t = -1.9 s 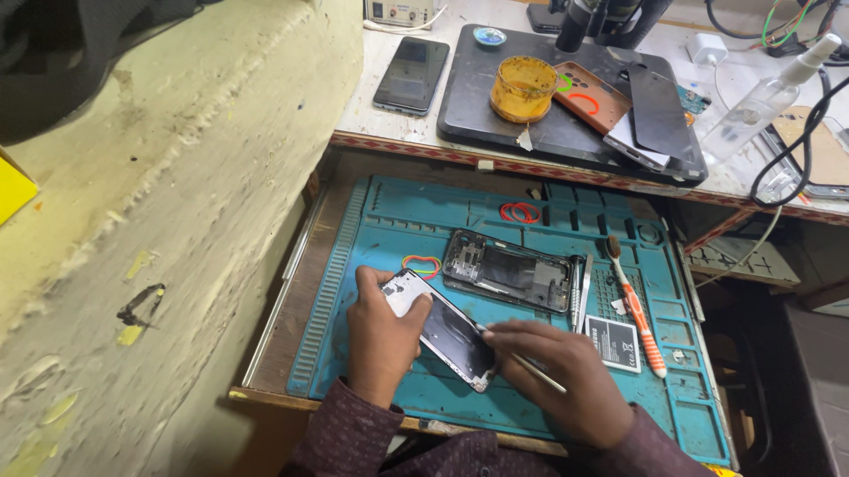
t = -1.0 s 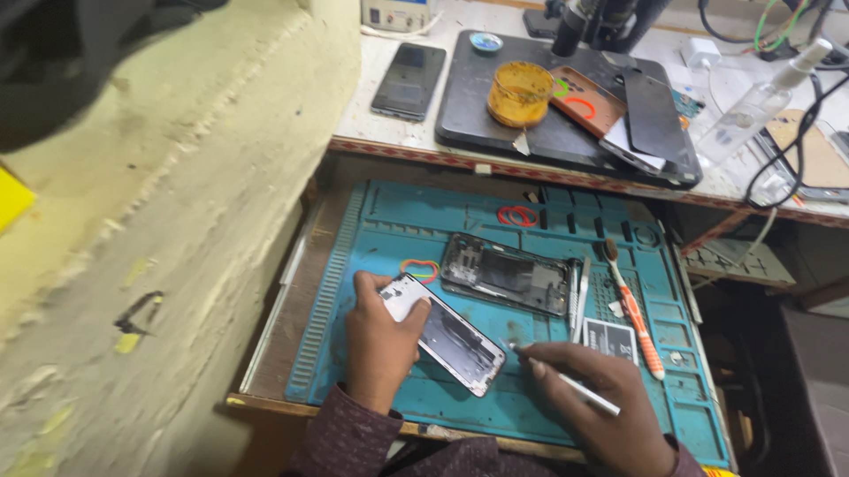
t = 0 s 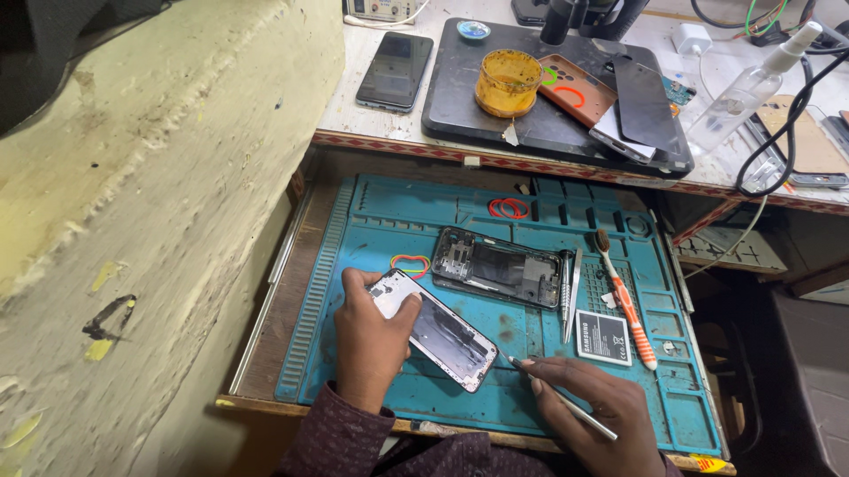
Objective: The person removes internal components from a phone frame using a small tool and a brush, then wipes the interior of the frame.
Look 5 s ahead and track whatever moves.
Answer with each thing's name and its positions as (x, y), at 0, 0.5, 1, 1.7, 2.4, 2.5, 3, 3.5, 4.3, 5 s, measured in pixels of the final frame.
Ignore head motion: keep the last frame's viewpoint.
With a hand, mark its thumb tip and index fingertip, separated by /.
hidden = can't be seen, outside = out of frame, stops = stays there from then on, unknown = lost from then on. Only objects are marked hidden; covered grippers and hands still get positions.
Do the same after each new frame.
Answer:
white-edged phone frame with black panel: (434, 331) (436, 331) (433, 330) (435, 330) (435, 327) (431, 317) (424, 314) stops
thin metal scraper tool: (568, 403) (548, 389) (530, 371) (545, 375) (546, 379) (536, 353) (532, 367) (524, 364) (506, 351) (502, 348)
left hand: (417, 296)/(383, 281) (416, 295)/(381, 281) (417, 292)/(380, 277) (420, 294)/(383, 280) (422, 291)/(389, 273) (419, 281)/(387, 265) (410, 279)/(378, 266) stops
right hand: (538, 390)/(530, 363) (520, 381)/(511, 354) (499, 358)/(490, 339) (514, 365)/(502, 343) (517, 365)/(504, 337) (510, 346)/(497, 322) (509, 363)/(495, 334) (498, 360)/(486, 330) (476, 344)/(467, 318) (468, 338)/(458, 310)

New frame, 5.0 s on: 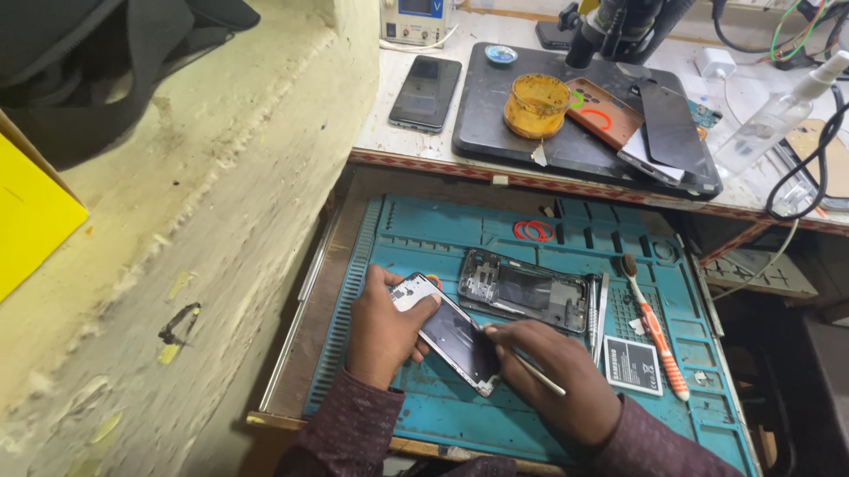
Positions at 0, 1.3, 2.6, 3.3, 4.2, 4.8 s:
thin metal scraper tool: (531, 367) (502, 336) (499, 331) (559, 381) (535, 372) (508, 351)
right hand: (497, 356)/(487, 328) (470, 323)/(461, 310) (477, 326)/(469, 313) (537, 377)/(527, 357) (509, 370)/(499, 339) (484, 346)/(473, 320)

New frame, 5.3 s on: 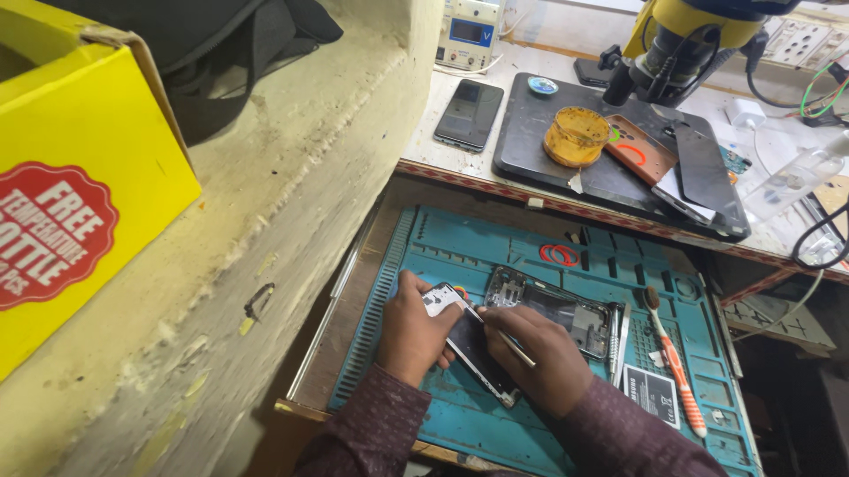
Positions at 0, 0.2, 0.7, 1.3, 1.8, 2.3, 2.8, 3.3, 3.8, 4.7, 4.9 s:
thin metal scraper tool: (509, 342) (517, 349) (570, 401) (601, 431) (602, 434) (601, 430) (568, 393) (558, 386) (530, 360) (527, 357) (533, 325)
right hand: (499, 346)/(489, 318) (495, 343)/(486, 317) (543, 394)/(531, 365) (573, 419)/(560, 393) (575, 425)/(561, 401) (572, 419)/(556, 387) (549, 398)/(535, 363) (528, 379)/(519, 349) (509, 360)/(500, 331) (497, 347)/(487, 321) (508, 328)/(499, 308)

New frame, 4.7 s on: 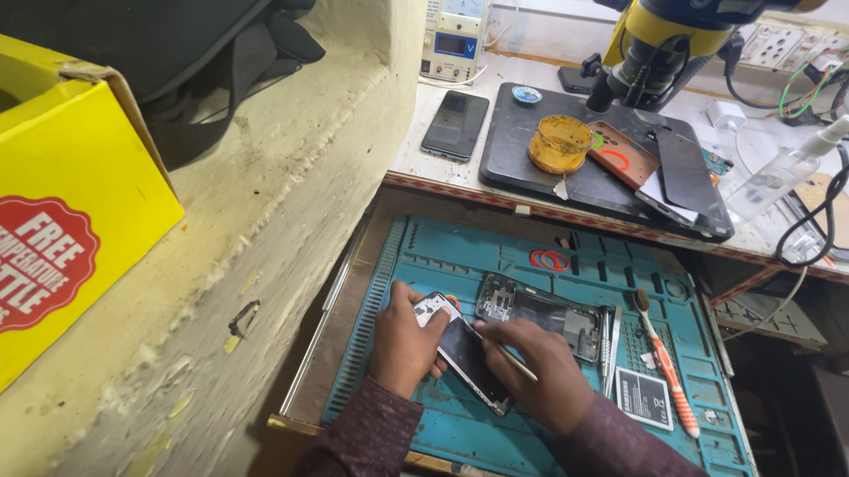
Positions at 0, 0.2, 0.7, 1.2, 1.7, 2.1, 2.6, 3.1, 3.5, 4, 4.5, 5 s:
white-edged phone frame with black panel: (464, 352) (468, 351) (470, 333) (464, 329) (459, 338) (457, 336) (479, 364) (475, 364) (476, 352) (469, 367) (464, 377) (463, 372)
thin metal scraper tool: (509, 356) (511, 325) (548, 423) stops
orange and white toothbrush: (666, 364) (666, 364) (647, 320) (631, 355) (562, 350) (512, 316) (558, 294) (661, 367) stops
clear spray bottle: (777, 178) (777, 178) (777, 178) (777, 178) (777, 178) (777, 178) (777, 178) (777, 178) (801, 178) (572, 313) (518, 320) (513, 324)
left hand: (446, 307)/(422, 301) (448, 306)/(422, 301) (451, 299)/(429, 279) (442, 304)/(443, 301) (443, 313)/(445, 309) (443, 314)/(448, 308) (460, 334)/(465, 324) (457, 328)/(456, 320) (457, 322)/(452, 329) (464, 318)/(471, 329) (471, 332)/(475, 350) (461, 314)/(463, 333)
right hand: (483, 348)/(472, 323) (492, 329)/(484, 310) (619, 350)/(639, 347) (618, 364)/(610, 326) (536, 346)/(531, 327) (495, 322)/(498, 309) (540, 296)/(544, 292) (697, 288)/(705, 288) (772, 166)/(837, 161) (566, 328)/(571, 256) (508, 332)/(495, 283) (506, 343)/(492, 295)

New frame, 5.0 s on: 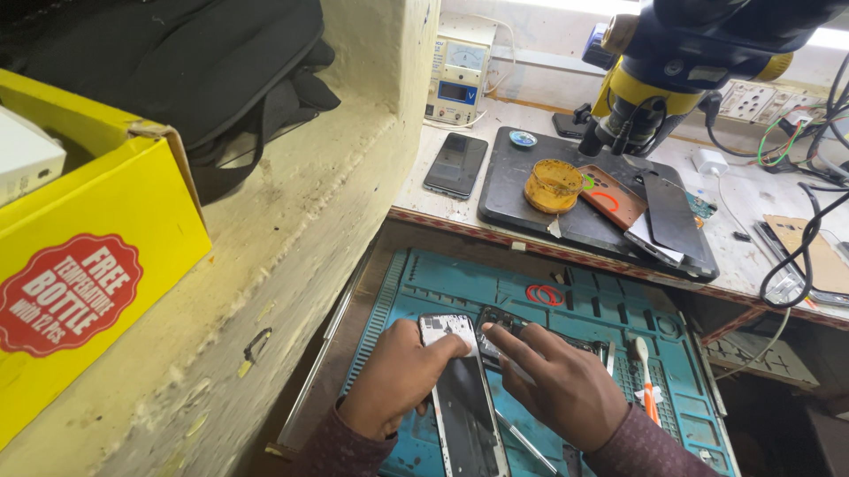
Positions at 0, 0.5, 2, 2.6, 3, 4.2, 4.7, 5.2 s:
white-edged phone frame with black panel: (463, 397) (456, 388) (466, 398) (477, 423) (472, 419) (449, 376) (435, 375) (441, 394)
thin metal scraper tool: (529, 445) (529, 445) (529, 445) (529, 445) (529, 445) (529, 445) (525, 431) (590, 430)
clear spray bottle: (511, 352) (517, 384) (541, 380) (517, 346) (512, 352) (779, 231) (755, 231) (755, 231)
left hand: (461, 342)/(463, 360) (446, 327)/(447, 351) (458, 337)/(460, 356) (488, 378)/(479, 393) (482, 375)/(467, 394) (435, 331)/(451, 341) (424, 338)/(423, 338) (427, 358)/(407, 332)
right hand: (504, 371)/(490, 324) (515, 413)/(490, 361) (532, 410)/(512, 356) (507, 374)/(488, 324) (522, 385)/(504, 333) (745, 223)/outside (538, 472)/(554, 447) (587, 442)/(594, 439)

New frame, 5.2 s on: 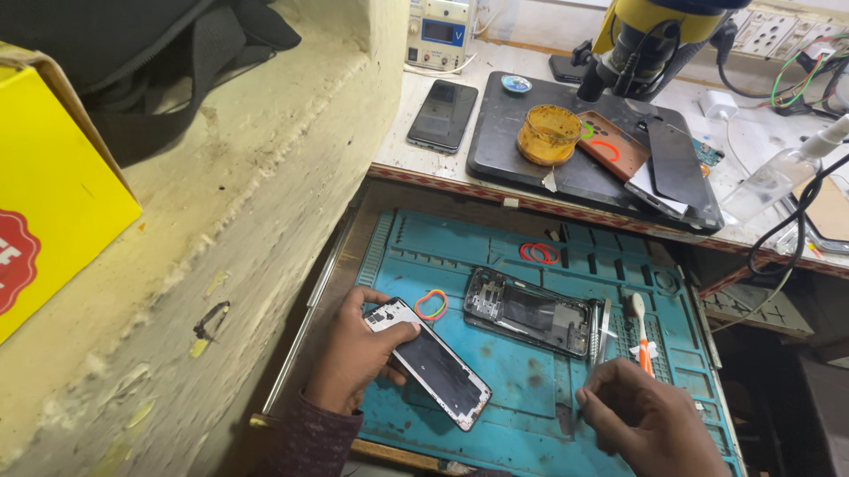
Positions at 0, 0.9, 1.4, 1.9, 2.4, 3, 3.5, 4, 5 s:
thin metal scraper tool: (585, 397) (550, 447) (543, 448) (542, 446) (540, 445) (539, 447) (520, 427) (505, 411) (456, 367)
right hand: (580, 406)/(587, 403) (535, 440)/(522, 424) (529, 440)/(518, 423) (528, 440)/(517, 422) (521, 440)/(511, 420) (518, 433)/(507, 409) (498, 421)/(489, 395) (484, 409)/(471, 375) (443, 371)/(433, 340)

